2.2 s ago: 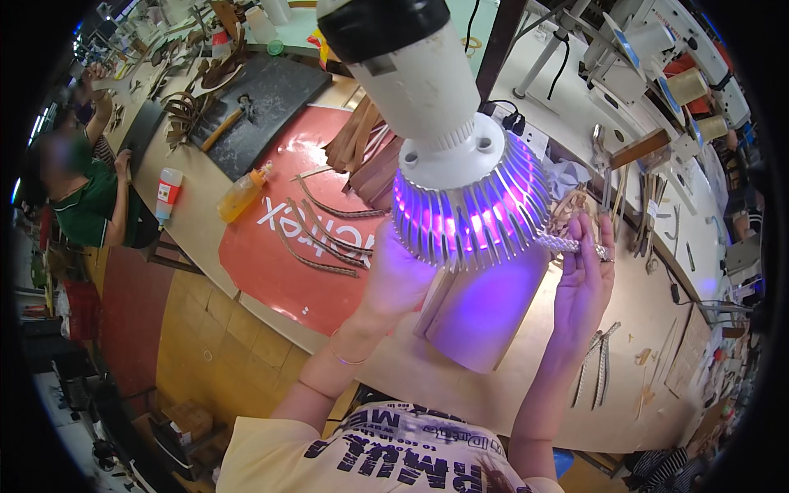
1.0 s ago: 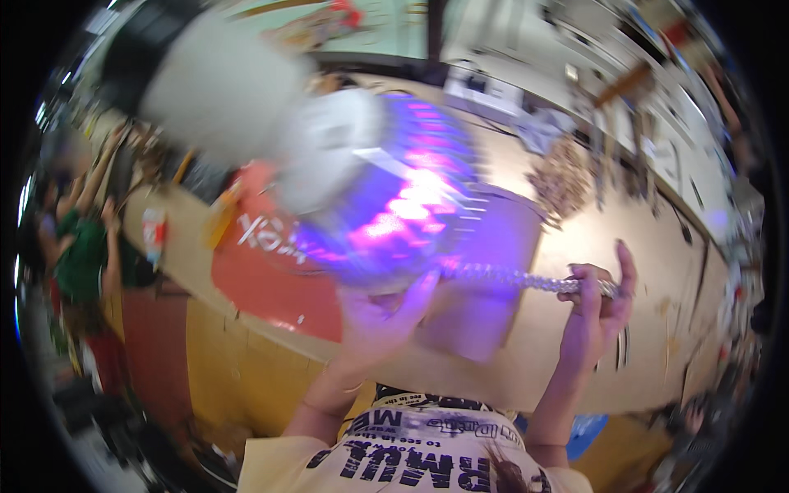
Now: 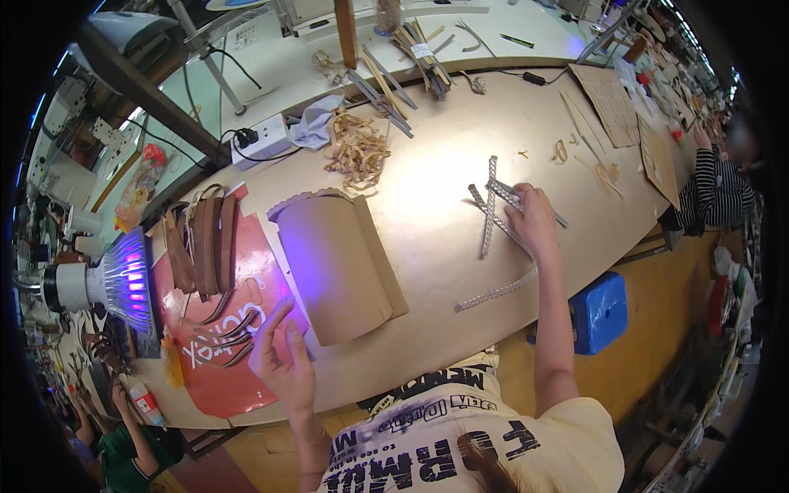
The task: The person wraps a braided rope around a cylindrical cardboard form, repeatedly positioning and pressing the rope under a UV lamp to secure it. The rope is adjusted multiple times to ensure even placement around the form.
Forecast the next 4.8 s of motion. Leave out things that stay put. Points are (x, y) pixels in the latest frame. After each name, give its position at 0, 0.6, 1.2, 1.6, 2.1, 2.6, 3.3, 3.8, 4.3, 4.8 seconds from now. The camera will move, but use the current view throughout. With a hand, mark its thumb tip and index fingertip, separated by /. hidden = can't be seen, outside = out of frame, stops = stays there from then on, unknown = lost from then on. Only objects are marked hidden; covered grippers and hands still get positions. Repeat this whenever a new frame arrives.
silver braided rope: (513, 200) (296, 263) (263, 283) (255, 287) (232, 269) (242, 243) (197, 167) (240, 200) (297, 247) (336, 222)
silver braided rope: hidden hidden (218, 305) (229, 297) (332, 366) (431, 312) (411, 339) stops
left hand: (289, 322)/(282, 304) (254, 279)/(245, 249) (205, 309)/(196, 297) (232, 318)/(228, 316) (322, 374)/(325, 359) (437, 341)/(438, 331) (205, 440)/(233, 418) (242, 307)/(240, 290) (290, 274)/(295, 264) (229, 200)/(227, 187)
right hand: (511, 204)/(519, 192) (294, 257)/(278, 248) (244, 262)/(241, 250) (226, 251)/(229, 234) (218, 207)/(220, 188) (233, 195)/(238, 176) (214, 189)/(222, 172) (281, 152)/(294, 138) (356, 171)/(387, 104) (360, 218)/(369, 223)

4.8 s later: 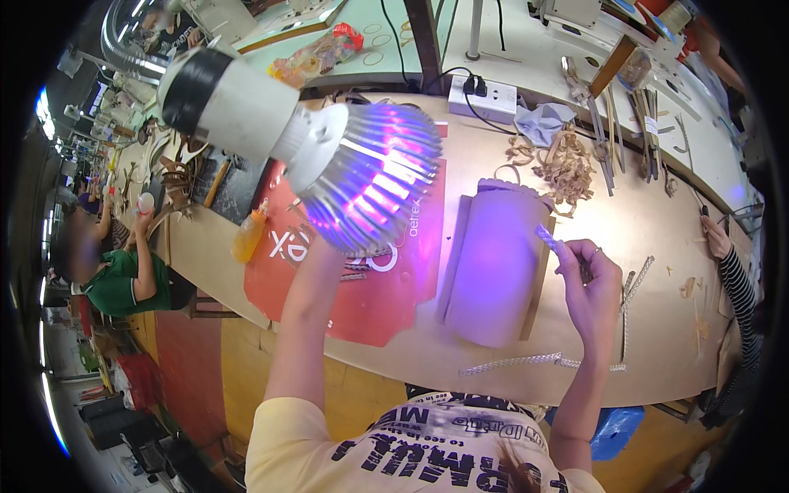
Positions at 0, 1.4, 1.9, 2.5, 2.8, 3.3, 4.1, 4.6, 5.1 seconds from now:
silver braided rope: (547, 238) (528, 271) (575, 257) (501, 242) hidden hidden hidden hidden hidden
brown leather strip: hidden (331, 249) (535, 275) hidden hidden hidden hidden hidden hidden
left hand: (422, 129)/(425, 116) (325, 250)/(299, 226) (502, 255)/(490, 221) (472, 250)/(469, 227) (468, 255)/(458, 229) (468, 259)/(453, 227) (465, 259)/(453, 227) (458, 254)/(444, 223) (459, 253)/(451, 234)
right hand: (562, 246)/(560, 253) (539, 280)/(534, 281) (586, 262)/(585, 267) (494, 239)/(492, 243) (501, 262)/(499, 265) (500, 255)/(500, 261) (501, 255)/(502, 260) (497, 252)/(500, 258) (500, 254)/(514, 230)

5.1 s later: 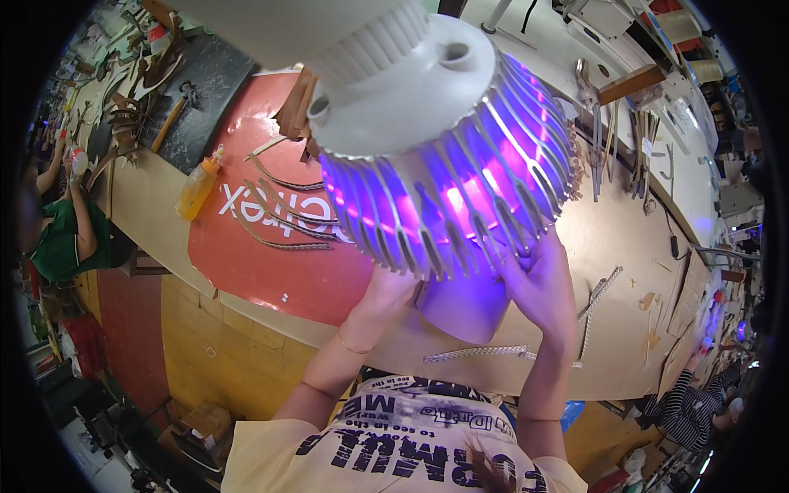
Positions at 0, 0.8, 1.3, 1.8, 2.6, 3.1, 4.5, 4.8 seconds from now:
silver braided rope: hidden hidden hidden (500, 250) (489, 251) (492, 256) (488, 267) (494, 266)
left hand: (438, 232)/(429, 209) (439, 245)/(426, 229) (442, 246)/(443, 228) (453, 264)/(480, 237) (447, 268)/(466, 248) (444, 279)/(486, 247) (452, 319)/(493, 276) (460, 318)/(497, 269)
right hand: (493, 245)/(509, 221) (501, 247)/(518, 222) (496, 243)/(516, 217) (524, 257)/(545, 240) (512, 264)/(533, 258) (516, 272)/(514, 280) (510, 277)/(513, 283) (521, 277)/(524, 289)

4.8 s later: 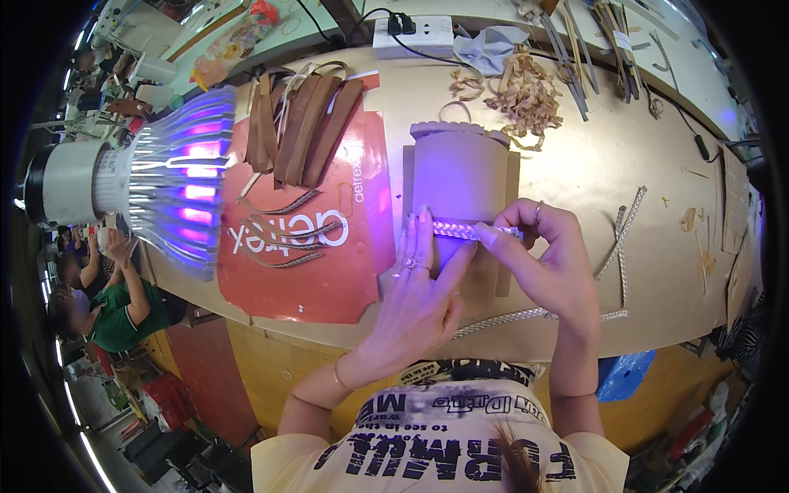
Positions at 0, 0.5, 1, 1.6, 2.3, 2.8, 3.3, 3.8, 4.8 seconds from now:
silver braided rope: (461, 230) (462, 228) (464, 230) (460, 233) (459, 236) (471, 227) (476, 225) (461, 225) (433, 236)
brown leather strip: (461, 223) (462, 222) (464, 224) (460, 226) (460, 229) (472, 220) (475, 220) (459, 218) (431, 240)
left hand: (452, 293)/(470, 232) (454, 292)/(471, 235) (452, 292)/(471, 240) (447, 292)/(469, 241) (446, 295)/(464, 246) (451, 286)/(465, 236) (460, 288)/(438, 224) (462, 286)/(439, 220) (420, 276)/(406, 230)
right hand: (484, 236)/(498, 248) (490, 226)/(498, 236) (499, 234)/(509, 244) (493, 235)/(497, 244) (492, 234)/(509, 239) (558, 228)/(560, 223) (491, 292)/(521, 239) (470, 281)/(485, 219) (477, 291)/(476, 277)

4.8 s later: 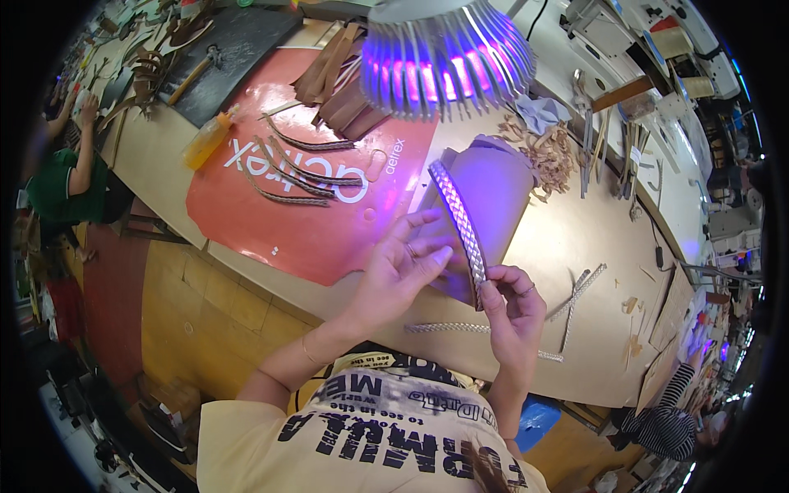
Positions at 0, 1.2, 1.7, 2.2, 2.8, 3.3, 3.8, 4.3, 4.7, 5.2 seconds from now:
silver braided rope: (462, 226) (470, 220) (470, 221) (443, 219) (455, 219) (490, 240) (479, 225) (478, 233) (335, 221) (318, 205)
brown leather strip: (459, 228) (466, 224) (468, 223) (443, 221) (455, 222) (488, 244) (478, 230) (478, 238) (335, 223) (317, 209)
left hand: (443, 254)/(437, 212) (476, 253)/(433, 179) (479, 246)/(445, 190) (489, 261)/(472, 194) (490, 270)/(482, 214) (470, 283)/(478, 221) (461, 282)/(473, 224) (451, 248)/(449, 228) (314, 238)/(317, 214) (425, 78)/(429, 69)
right hand: (483, 283)/(484, 273) (490, 269)/(497, 252) (496, 257)/(506, 248) (505, 257)/(507, 257) (503, 263)/(515, 253) (517, 257)/(529, 248) (456, 294)/(485, 239) (513, 287)/(528, 264) (562, 274)/(571, 260) (548, 271)/(556, 260)

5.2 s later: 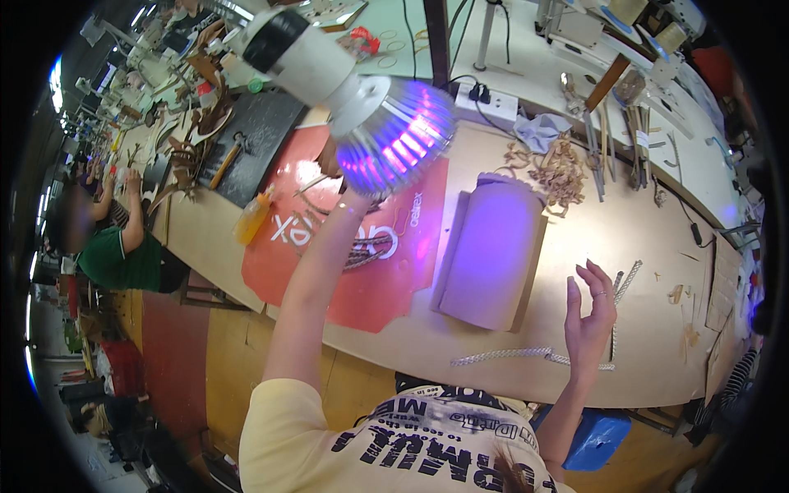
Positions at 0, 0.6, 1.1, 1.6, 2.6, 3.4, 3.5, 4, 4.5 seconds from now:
brown leather strip: hidden hidden (436, 137) (424, 150) (410, 299) (527, 246) (529, 257) (518, 254) (507, 250)
left hand: (427, 130)/(429, 121) (428, 138)/(427, 132) (429, 139)/(428, 130) (424, 140)/(421, 136) (412, 302)/(361, 257) (439, 231)/(422, 212) (440, 237)/(427, 220) (433, 261)/(479, 210) (472, 233)/(465, 222)
right hand: (575, 283)/(581, 271) (514, 176)/(516, 164) (450, 144)/(451, 143) (435, 139)/(438, 137) (443, 134)/(445, 115) (559, 257)/(564, 260) (564, 277)/(567, 279) (521, 266)/(512, 259) (541, 261)/(543, 259)

